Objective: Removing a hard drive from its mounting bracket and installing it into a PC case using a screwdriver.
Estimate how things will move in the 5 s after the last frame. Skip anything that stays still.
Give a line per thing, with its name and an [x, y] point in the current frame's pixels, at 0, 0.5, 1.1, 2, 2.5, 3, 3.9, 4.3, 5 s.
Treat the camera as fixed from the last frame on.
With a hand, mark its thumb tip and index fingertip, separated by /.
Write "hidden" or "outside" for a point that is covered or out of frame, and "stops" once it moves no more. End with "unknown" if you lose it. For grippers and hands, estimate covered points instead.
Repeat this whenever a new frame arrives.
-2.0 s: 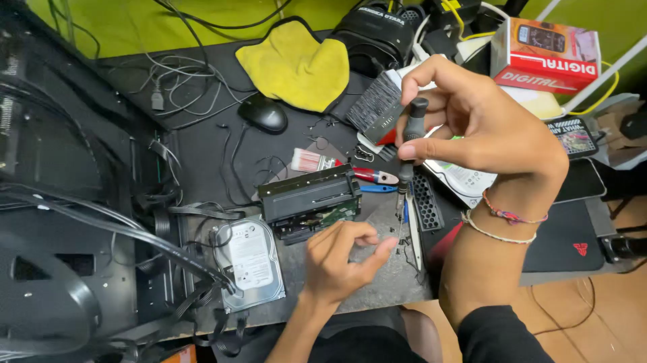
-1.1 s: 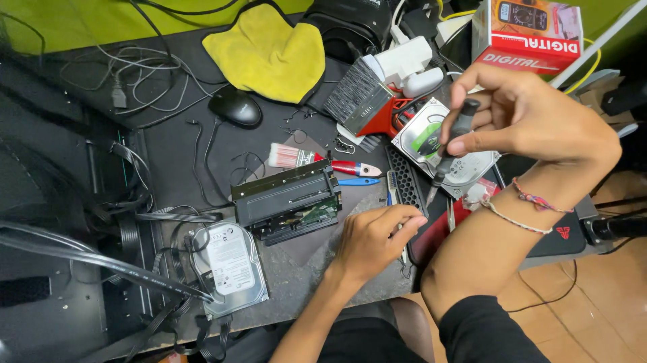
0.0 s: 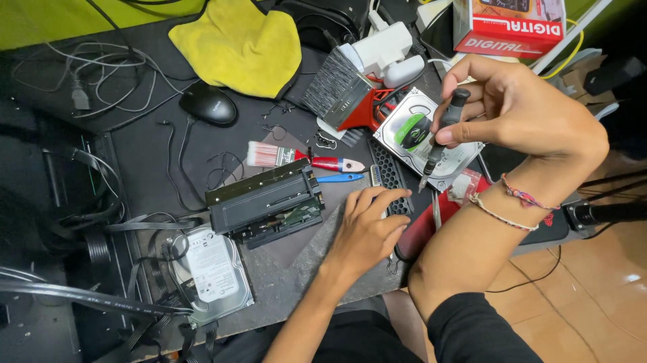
black and grey screwdriver: [443, 137] [397, 145] [370, 167] [367, 115] [324, 75] [287, 98] [358, 176] [338, 200] [320, 195]
left hand: [401, 223]/[406, 224] [361, 232]/[371, 224] [344, 260]/[346, 247] [354, 174]/[352, 147] [330, 110]/[316, 102] [298, 114]/[275, 104] [345, 191]/[335, 182] [332, 222]/[312, 217] [321, 219]/[294, 214]
right hand: [442, 139]/[448, 103] [393, 154]/[390, 117] [363, 171]/[350, 140] [362, 122]/[355, 104] [312, 90]/[331, 38] [298, 73]/[303, 76] [369, 183]/[377, 184] [333, 283]/[338, 270] [328, 266]/[333, 255]

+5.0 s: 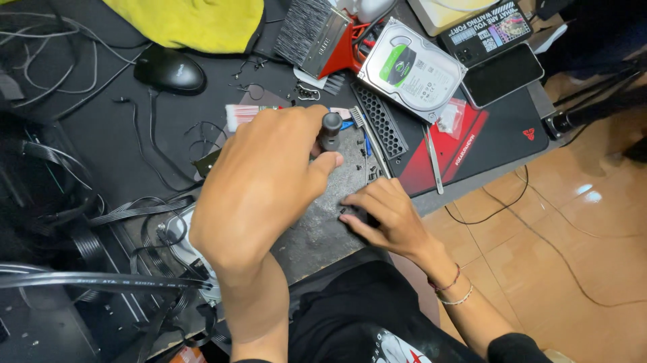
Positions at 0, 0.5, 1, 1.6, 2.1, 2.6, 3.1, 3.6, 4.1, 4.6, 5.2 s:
black and grey screwdriver: [330, 134] [331, 108] [270, 70] [269, 47] [274, 67] stops
white toothbrush: [373, 147] [373, 147] [373, 147] [373, 147] [373, 147] [373, 147] [373, 147] [373, 147] [357, 161] [340, 163] [346, 162]
left hand: [335, 159]/[305, 160] [340, 129]/[311, 125] [283, 89]/[258, 85] [281, 62]/[259, 60] [281, 84]/[260, 66] [284, 82]/[264, 74] [282, 84]/[265, 78] stops
right hand: [341, 215]/[344, 203] [348, 166]/[349, 164] [320, 94]/[318, 90] [313, 93]/[307, 75] [317, 87]/[307, 79] [314, 90]/[309, 83] [316, 94]/[305, 82] [314, 94]/[297, 78] [309, 96]/[292, 87] [303, 94]/[302, 90] [304, 94]/[300, 93]

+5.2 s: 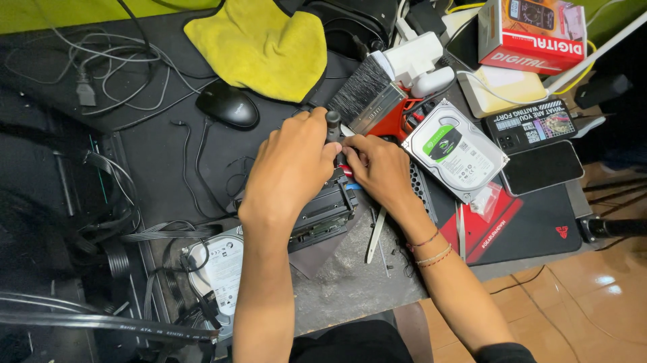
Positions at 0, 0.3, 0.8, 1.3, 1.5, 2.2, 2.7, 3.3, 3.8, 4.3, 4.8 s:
black and grey screwdriver: [334, 130] [328, 124] [340, 109] [336, 105] [336, 107] [338, 101] [351, 96] [351, 97] [349, 97] [340, 95] [356, 93]
small screw: hidden hidden hidden [353, 139] [351, 141] [353, 140] [370, 130] [365, 134] [363, 135] [363, 137] [377, 131]
left hand: [332, 146]/[318, 141] [334, 140]/[314, 135] [346, 121]/[342, 113] [342, 119]/[340, 110] [341, 120]/[338, 113] [343, 115]/[336, 111] [357, 109]/[354, 96] [357, 111]/[353, 101] [355, 108]/[351, 99] [351, 106]/[341, 97] [366, 101]/[361, 98]
right hand: [349, 151]/[345, 148] [364, 138]/[360, 137] [359, 139]/[355, 143] [356, 142]/[353, 144] [355, 143]/[352, 145] [358, 143]/[354, 146] [374, 133]/[364, 137] [369, 134]/[364, 138] [367, 137]/[361, 139] [365, 140]/[365, 139] [385, 134]/[375, 138]

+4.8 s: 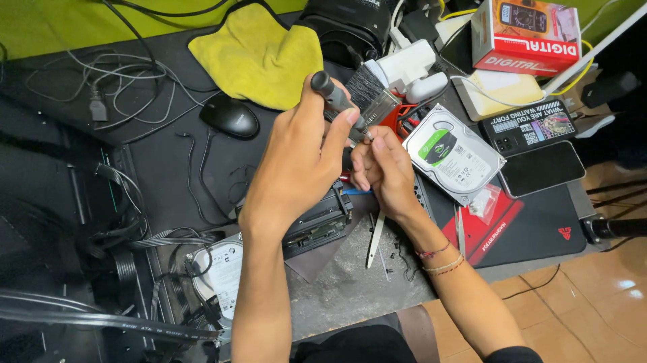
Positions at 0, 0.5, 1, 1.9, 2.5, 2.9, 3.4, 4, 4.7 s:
black and grey screwdriver: [340, 103] [329, 95] [331, 96] [302, 145] [321, 140] [308, 138] [311, 140] [307, 148] [298, 112]
left hand: [349, 110]/[345, 107] [343, 104]/[324, 110] [346, 107]/[325, 109] [326, 172]/[297, 108] [311, 241]/[278, 202] [313, 239]/[295, 213] [285, 242]/[299, 231] [322, 219]/[295, 193] [309, 210]/[284, 199]
right hand: [376, 140]/[367, 144] [372, 143]/[362, 145] [377, 143]/[355, 147] [316, 153]/[323, 96] [320, 90]/[315, 74] [303, 70]/[349, 67] [298, 69]/[333, 60] [289, 86]/[326, 76] [281, 119]/[315, 43]

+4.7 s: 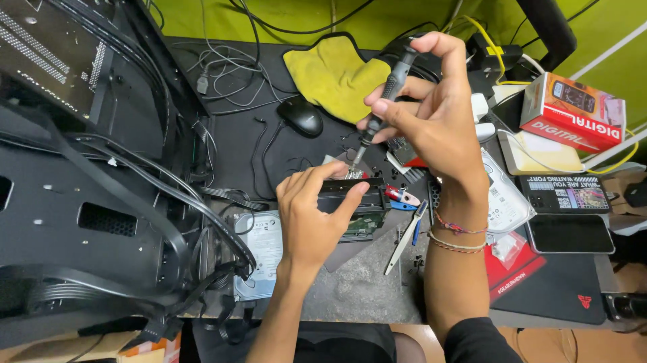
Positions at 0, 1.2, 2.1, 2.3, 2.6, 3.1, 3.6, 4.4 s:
black and grey screwdriver: [385, 101] [382, 108] [379, 139] [370, 145] [363, 146] stops
left hand: [363, 186]/[346, 171] [362, 195]/[349, 186] [312, 221]/[297, 203] stops
right hand: [372, 103]/[414, 56] [369, 116]/[407, 68] [366, 159]/[399, 111] [359, 163]/[389, 117] [349, 163]/[380, 119] [346, 168]/[377, 124] [347, 168]/[379, 128] [348, 166]/[384, 126]

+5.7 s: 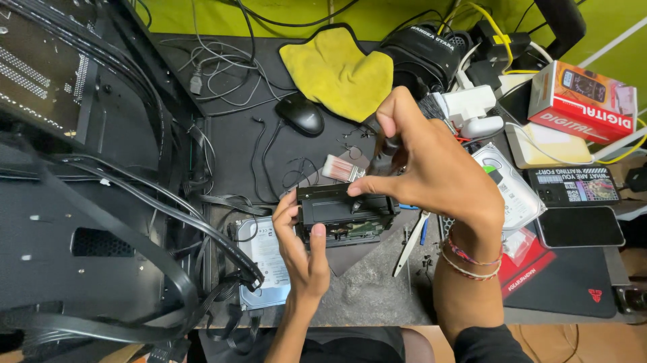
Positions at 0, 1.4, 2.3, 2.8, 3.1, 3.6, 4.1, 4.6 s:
black and grey screwdriver: [380, 161] [389, 168] [381, 171] [384, 172] [386, 170] [390, 167] [386, 169] [392, 167]
right hand: [347, 192]/[396, 139] [361, 167]/[389, 152] [354, 177]/[379, 166] [366, 184]/[378, 167] [361, 180]/[383, 154] [360, 175]/[391, 157] [386, 183]/[377, 147] [366, 174]/[389, 154]

